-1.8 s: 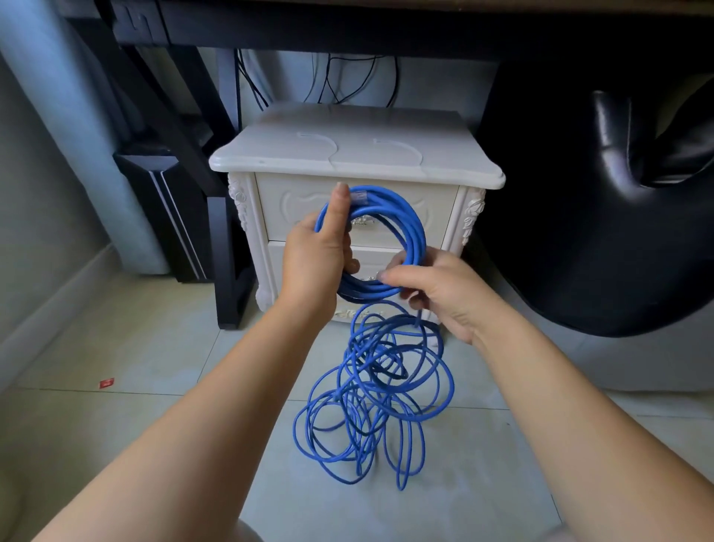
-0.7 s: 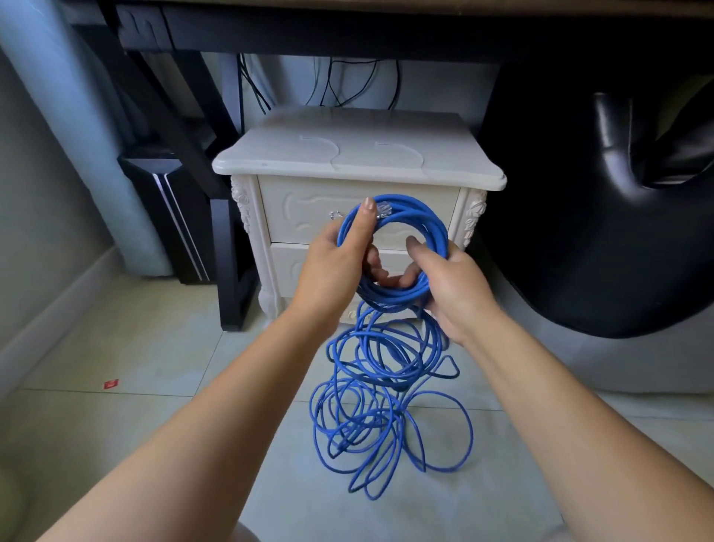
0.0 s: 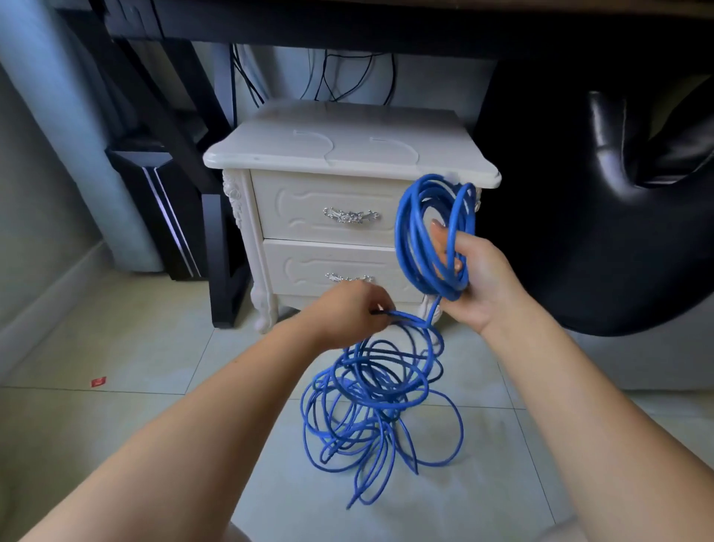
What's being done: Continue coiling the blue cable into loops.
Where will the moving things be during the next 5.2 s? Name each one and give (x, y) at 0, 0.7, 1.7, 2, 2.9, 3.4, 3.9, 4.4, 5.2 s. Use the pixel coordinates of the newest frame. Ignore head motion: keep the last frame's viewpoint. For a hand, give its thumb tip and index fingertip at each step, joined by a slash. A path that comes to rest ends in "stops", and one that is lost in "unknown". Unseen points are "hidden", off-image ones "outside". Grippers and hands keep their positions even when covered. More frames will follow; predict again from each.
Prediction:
blue ethernet cable: (427, 282) (424, 298) (424, 302) (431, 287) (383, 328) (385, 291) (392, 311) (380, 298) (397, 286)
left hand: (387, 314)/(391, 311) (351, 284)/(359, 291) (335, 290)/(333, 299) (313, 317)/(338, 279) (403, 244)/(376, 258) (353, 192)/(357, 234) (419, 255)/(405, 229) (376, 208)/(365, 227) (380, 211)/(378, 219)
right hand: (427, 228)/(444, 243) (436, 253)/(451, 260) (444, 259)/(452, 260) (443, 240)/(453, 245) (387, 265)/(396, 265) (389, 253)/(393, 255) (410, 262)/(407, 260) (380, 254)/(387, 258) (425, 243)/(425, 231)

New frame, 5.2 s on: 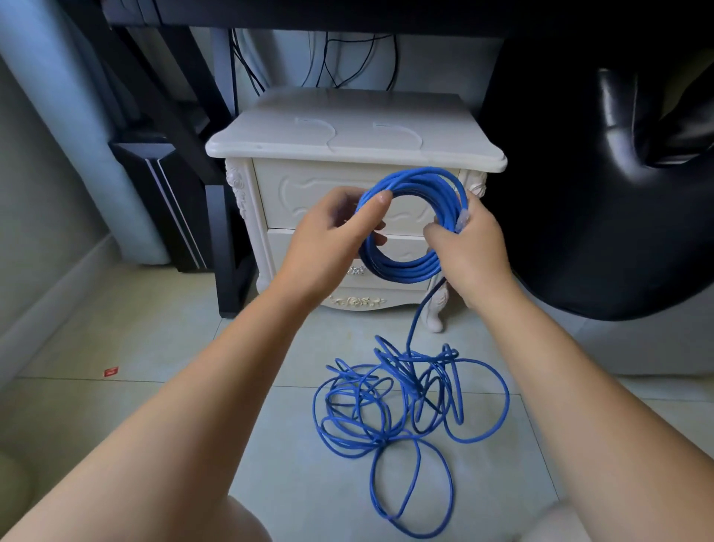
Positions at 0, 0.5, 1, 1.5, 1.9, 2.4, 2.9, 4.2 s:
blue ethernet cable: (402, 270) (380, 297) (376, 274) (427, 242) (471, 242) (421, 306) (409, 323) (391, 326)
left hand: (384, 195)/(382, 203) (407, 212)/(368, 238) (352, 158)/(364, 211) (404, 320)/(402, 347) (387, 297)/(394, 297) (367, 284)/(395, 264) (398, 287)/(401, 241) (371, 276)/(373, 270)
right hand: (429, 228)/(429, 215) (399, 235)/(399, 222) (381, 239)/(393, 228) (444, 218)/(462, 208) (507, 219)/(516, 203) (466, 255)/(460, 251) (428, 270)/(415, 264) (385, 277)/(381, 262)

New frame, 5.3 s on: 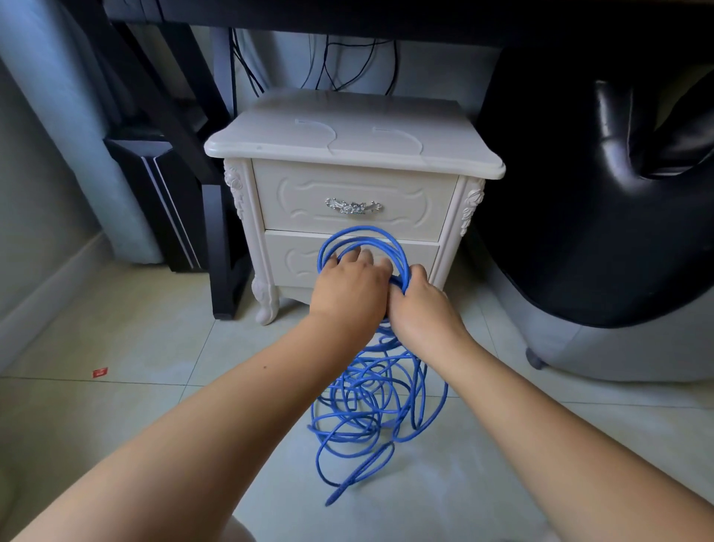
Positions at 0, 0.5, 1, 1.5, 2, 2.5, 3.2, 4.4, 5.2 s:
blue ethernet cable: (382, 335) (380, 363) (391, 325) (389, 319) (387, 302) (392, 302) (382, 320) (387, 331) (384, 315)
left hand: (371, 278)/(373, 272) (376, 305)/(374, 307) (392, 284)/(375, 278) (387, 265)/(381, 268) (365, 234)/(362, 245) (391, 255)/(376, 248) (357, 253)/(381, 232) (384, 296)/(397, 229) (357, 249)/(361, 252)
right hand: (390, 279)/(396, 286) (388, 314)/(399, 305) (418, 309)/(396, 288) (426, 319)/(402, 286) (401, 239)/(389, 235) (407, 266)/(412, 254) (389, 274)/(397, 256) (403, 279)/(395, 266) (385, 269)/(389, 268)

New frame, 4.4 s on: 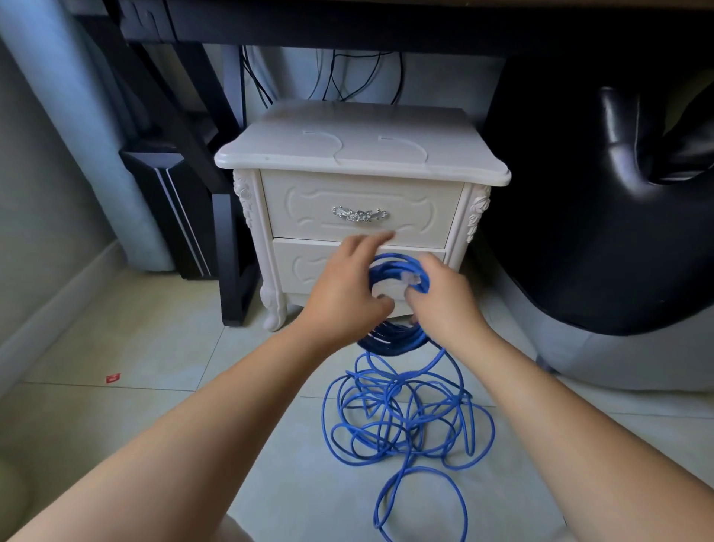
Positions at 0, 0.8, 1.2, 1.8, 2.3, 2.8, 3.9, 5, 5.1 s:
blue ethernet cable: (393, 339) (389, 323) (384, 324) (398, 334) (388, 322) (394, 324) (381, 323) (385, 337) (379, 327)
left hand: (389, 304)/(401, 237) (362, 258)/(366, 260) (358, 269)/(359, 271) (383, 290)/(391, 237) (366, 254)/(370, 257) (386, 272)/(380, 279) (354, 264)/(354, 265) (363, 270)/(373, 265) (359, 259)/(366, 261)
right hand: (408, 287)/(400, 274) (390, 276)/(394, 276) (382, 280)/(390, 267) (413, 285)/(403, 273) (390, 286)/(398, 269) (408, 285)/(414, 279) (380, 286)/(382, 279) (394, 293)/(403, 280) (391, 295)/(400, 288)

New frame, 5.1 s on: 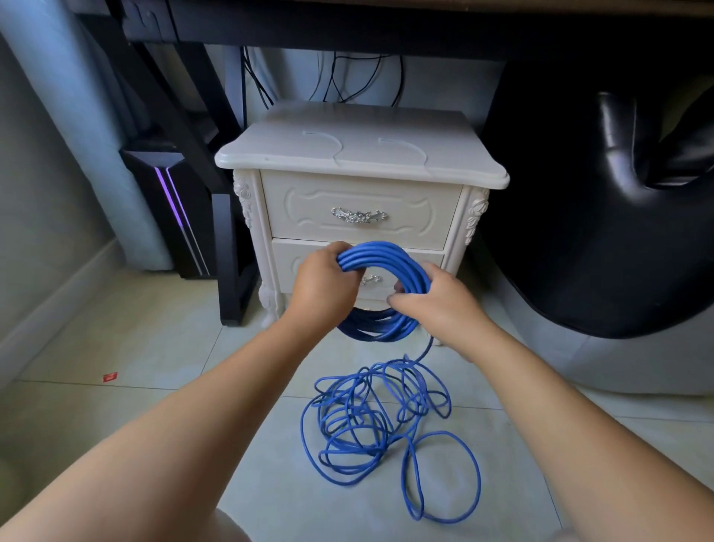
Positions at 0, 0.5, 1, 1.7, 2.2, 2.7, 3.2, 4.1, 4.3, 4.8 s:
blue ethernet cable: (377, 327) (386, 313) (380, 343) (373, 316) (366, 316) (383, 341) (377, 340) (387, 315) (393, 323) (380, 331)
left hand: (357, 259)/(364, 262) (374, 272)/(373, 276) (375, 297)/(386, 235) (347, 243)/(346, 251) (343, 262)/(340, 273) (374, 291)/(385, 244) (358, 272)/(374, 261) (370, 290)/(369, 244) (376, 305)/(381, 229) (360, 265)/(362, 267)
right hand: (389, 296)/(398, 289) (396, 299)/(397, 287) (404, 298)/(400, 290) (369, 274)/(380, 266) (355, 299)/(386, 252) (401, 295)/(392, 280) (376, 289)/(396, 271) (409, 266)/(417, 264) (412, 279)/(411, 263) (379, 289)/(397, 265)

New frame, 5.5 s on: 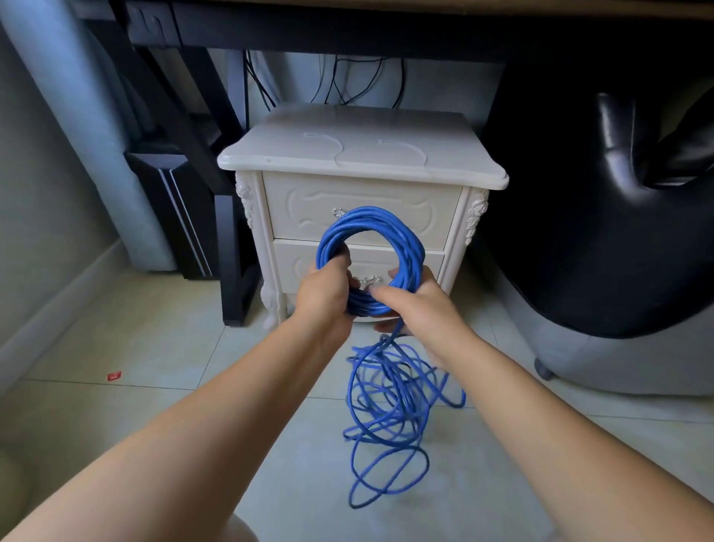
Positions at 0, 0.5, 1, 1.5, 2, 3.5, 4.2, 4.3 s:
blue ethernet cable: (371, 306) (380, 312) (376, 333) (383, 321) (375, 311) (425, 295) (411, 330) (401, 343)
left hand: (347, 249)/(350, 263) (369, 258)/(354, 234) (372, 276)/(383, 251) (368, 247)/(365, 252) (354, 244)/(352, 244) (377, 293)/(377, 305) (375, 258)/(387, 245) (398, 276)/(405, 247)
right hand: (372, 287)/(389, 275) (407, 277)/(408, 267) (394, 284)/(396, 275) (389, 263)/(393, 262) (367, 286)/(393, 240) (465, 252)/(472, 243) (444, 276)/(430, 258) (433, 281)/(415, 262)

